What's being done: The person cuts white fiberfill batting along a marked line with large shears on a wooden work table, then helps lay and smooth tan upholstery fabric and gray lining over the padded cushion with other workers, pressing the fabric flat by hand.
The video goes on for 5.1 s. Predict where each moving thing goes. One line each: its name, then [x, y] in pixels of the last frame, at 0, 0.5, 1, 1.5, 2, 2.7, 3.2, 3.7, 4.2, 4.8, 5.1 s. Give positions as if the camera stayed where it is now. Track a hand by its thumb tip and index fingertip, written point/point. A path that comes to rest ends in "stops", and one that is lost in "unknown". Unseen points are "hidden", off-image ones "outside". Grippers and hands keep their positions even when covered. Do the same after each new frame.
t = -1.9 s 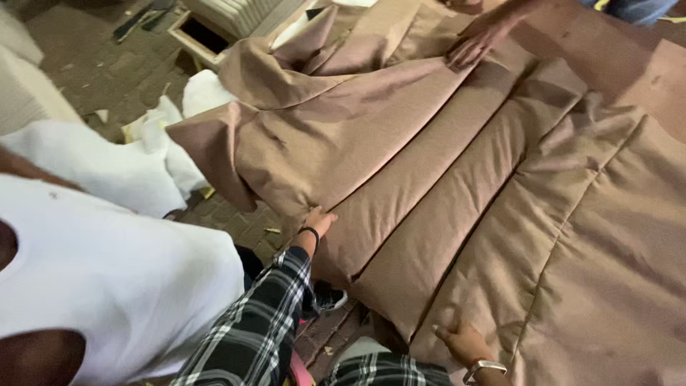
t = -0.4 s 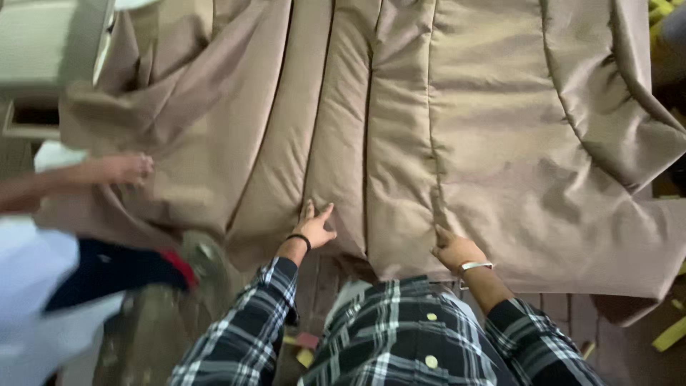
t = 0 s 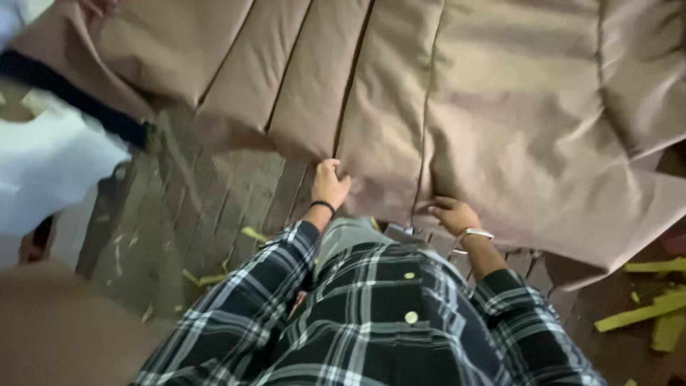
tan upholstery fabric with gray backing: [375, 86] [383, 99] [398, 63] [401, 61] [387, 46] [386, 38] [392, 32] [375, 30] stops
left hand: [353, 178]/[337, 158] [344, 191]/[344, 190] [339, 169]/[341, 171] [329, 161]/[343, 170] [324, 158]/[319, 165] [327, 121]/[323, 113] [319, 124]/[319, 115] [288, 136]/[288, 130] [301, 144]/[301, 137] [324, 156]/[325, 149] [301, 161]/[302, 155]
right hand: [430, 211]/[437, 198] [451, 226]/[450, 219] [381, 234]/[381, 188] [411, 193]/[405, 184] [422, 187]/[418, 184] [430, 209]/[429, 202] [412, 176]/[412, 170] [374, 175]/[379, 169] [384, 196]/[389, 190] [411, 195]/[412, 187] [389, 164]/[386, 159]

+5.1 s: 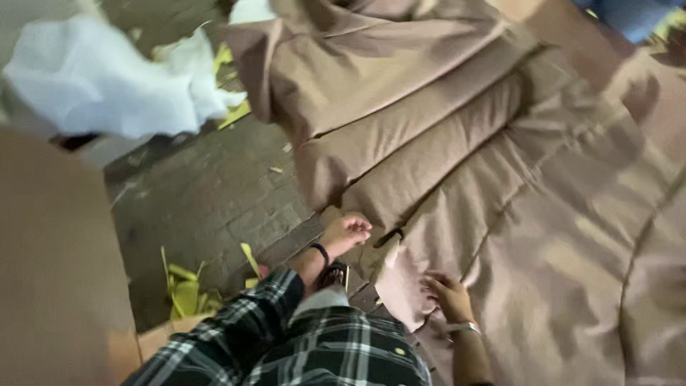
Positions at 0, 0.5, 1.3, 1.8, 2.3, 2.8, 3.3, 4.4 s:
tan upholstery fabric with gray backing: [472, 177] [472, 177] [429, 93] [431, 161] [460, 229] [465, 196] [465, 176] [542, 207]
left hand: [367, 234]/[369, 229] [298, 185]/[299, 183] [280, 83]/[270, 63] [276, 88]/[278, 88] [332, 82]/[335, 86] outside [334, 114]/[348, 97] [383, 170]/[390, 178]
right hand: [429, 278]/[426, 273] [368, 214]/[368, 212] [324, 117]/[327, 120] [294, 129]/[304, 134] [311, 184]/[318, 178] [359, 242]/[360, 239] [406, 232]/[404, 234] [485, 317]/[481, 314]

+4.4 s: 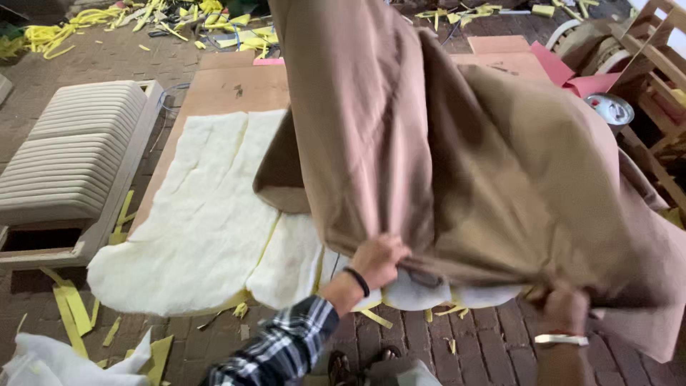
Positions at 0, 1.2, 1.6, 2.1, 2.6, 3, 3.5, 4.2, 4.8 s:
tan upholstery fabric with gray backing: [461, 172] [437, 159] [443, 156] [483, 214] [495, 197] [493, 201] [492, 225] [474, 173] [474, 173]
left hand: [397, 258]/[409, 257] [329, 196]/[337, 191] [283, 145]/[292, 140] [238, 255]/[240, 247] [419, 261]/[421, 240] [411, 295]/[410, 296] [410, 278]/[414, 272] [497, 273]/[500, 268] [627, 285]/[627, 281]
right hand: [560, 265]/[553, 266] [439, 198]/[441, 188] [454, 227]/[457, 224] [411, 244]/[411, 248] [386, 294]/[386, 287] [451, 261]/[458, 270] [464, 301]/[464, 305] [560, 304]/[550, 302] outside

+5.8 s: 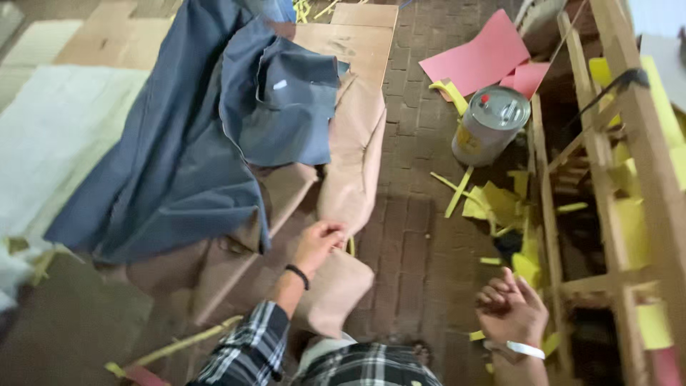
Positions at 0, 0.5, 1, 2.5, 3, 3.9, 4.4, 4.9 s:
left hand: [342, 234]/[345, 230] [339, 202]/[341, 200] [400, 96]/[403, 96] outside outside outside outside outside
right hand: [520, 278]/[506, 272] [482, 190]/[474, 191] [537, 106]/[531, 105] outside outside outside outside outside

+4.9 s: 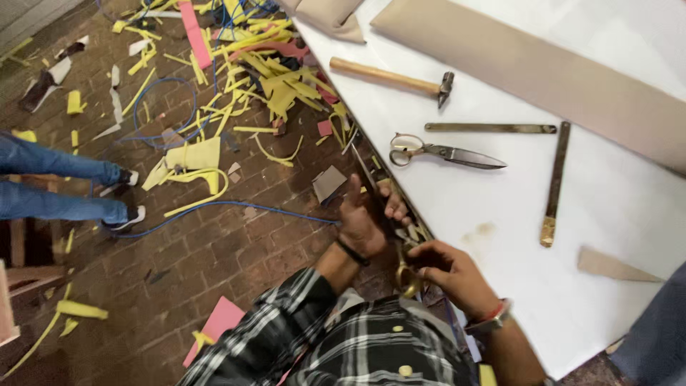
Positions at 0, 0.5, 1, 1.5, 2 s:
large brass-handled shears: [387, 225] [507, 223] [527, 223] hidden hidden
large silver-handled shears: [442, 153] [445, 153] [403, 182] [139, 294] [16, 363]
left hand: [358, 177]/[383, 196] [443, 164]/[440, 149] [403, 198]/[399, 200] [146, 290]/[161, 279] [41, 342]/[31, 349]
right hand: [422, 268]/[412, 250] [488, 254]/[499, 261] [478, 248]/[483, 239] [235, 273]/[237, 269] [83, 348]/[69, 344]

